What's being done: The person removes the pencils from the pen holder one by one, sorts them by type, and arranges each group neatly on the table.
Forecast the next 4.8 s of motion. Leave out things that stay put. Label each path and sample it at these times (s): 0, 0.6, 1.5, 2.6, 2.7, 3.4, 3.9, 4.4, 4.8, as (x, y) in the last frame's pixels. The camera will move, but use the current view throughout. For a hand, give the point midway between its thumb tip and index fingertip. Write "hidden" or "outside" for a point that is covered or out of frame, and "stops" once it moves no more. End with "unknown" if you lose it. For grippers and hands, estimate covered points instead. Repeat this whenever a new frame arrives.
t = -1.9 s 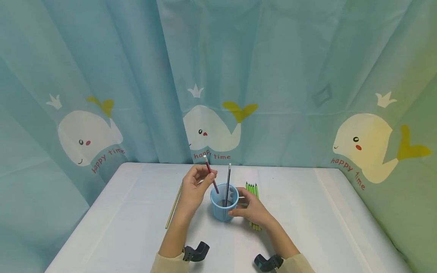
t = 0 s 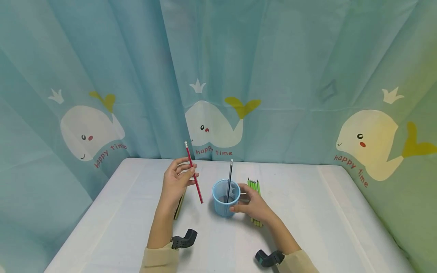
red pencil with white eraser: (194, 172) (179, 176) (174, 186) (171, 195) (176, 196) stops
left hand: (191, 164) (177, 167) (174, 175) (173, 187) (173, 187) (179, 177) (193, 168) (214, 165) (228, 168)

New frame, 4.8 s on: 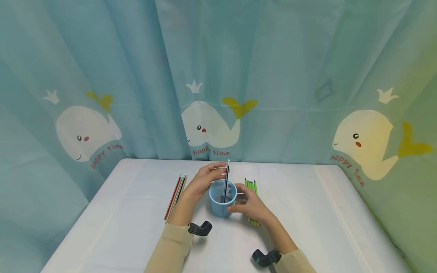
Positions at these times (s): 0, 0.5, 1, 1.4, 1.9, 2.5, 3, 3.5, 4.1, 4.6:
black pencil with white eraser: (227, 184) (223, 183) (218, 187) (213, 185) (211, 180) (200, 175) (183, 175) (173, 181) (170, 190) (169, 193)
left hand: (225, 168) (224, 171) (217, 175) (213, 172) (208, 168) (194, 162) (178, 161) (170, 164) (172, 172) (172, 174)

